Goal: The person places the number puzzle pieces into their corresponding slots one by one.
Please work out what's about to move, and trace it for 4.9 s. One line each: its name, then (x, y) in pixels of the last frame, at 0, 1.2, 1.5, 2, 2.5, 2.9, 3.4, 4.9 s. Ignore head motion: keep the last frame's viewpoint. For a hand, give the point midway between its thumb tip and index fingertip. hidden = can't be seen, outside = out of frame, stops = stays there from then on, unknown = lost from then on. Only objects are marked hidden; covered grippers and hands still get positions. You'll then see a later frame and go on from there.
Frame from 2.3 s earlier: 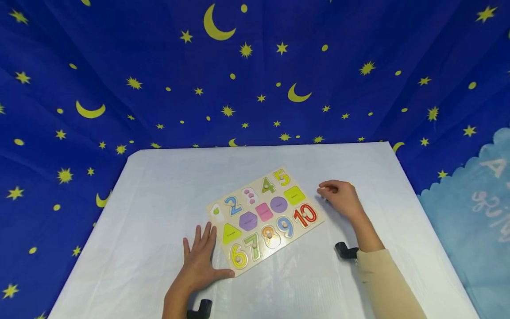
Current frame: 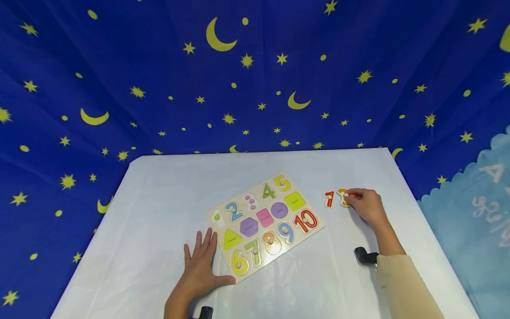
orange number 3 puzzle piece: (344, 198) (327, 196) (321, 195) (307, 195) (296, 196) (290, 197) (276, 199) (251, 201)
right hand: (346, 195) (328, 193) (322, 192) (307, 193) (296, 193) (288, 195) (274, 197) (252, 200)

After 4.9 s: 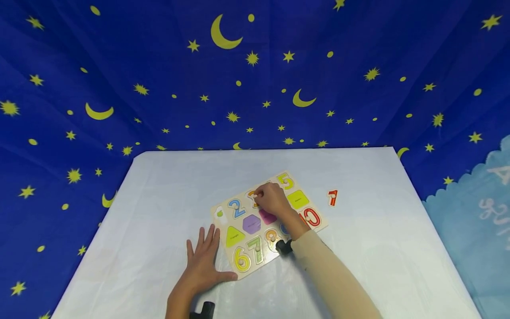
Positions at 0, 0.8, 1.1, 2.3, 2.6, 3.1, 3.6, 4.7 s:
right hand: (255, 197) (252, 197) (252, 198) (273, 198) (279, 199) (296, 197) (316, 194) (333, 196)

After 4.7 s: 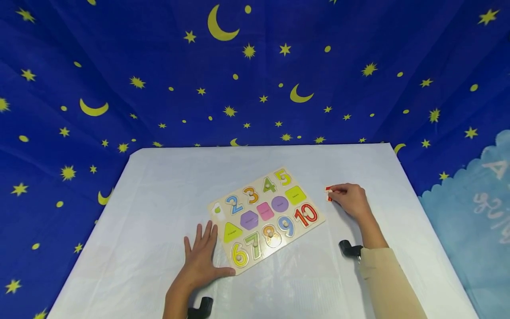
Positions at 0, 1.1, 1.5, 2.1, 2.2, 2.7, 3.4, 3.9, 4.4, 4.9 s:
red number 1 puzzle piece: (330, 194) (305, 192) (288, 196) (277, 198) (275, 199) (263, 201) (241, 206) (225, 211) (219, 213) (217, 213)
right hand: (330, 192) (303, 190) (286, 194) (274, 196) (272, 196) (260, 199) (237, 205) (222, 209) (215, 211) (215, 212)

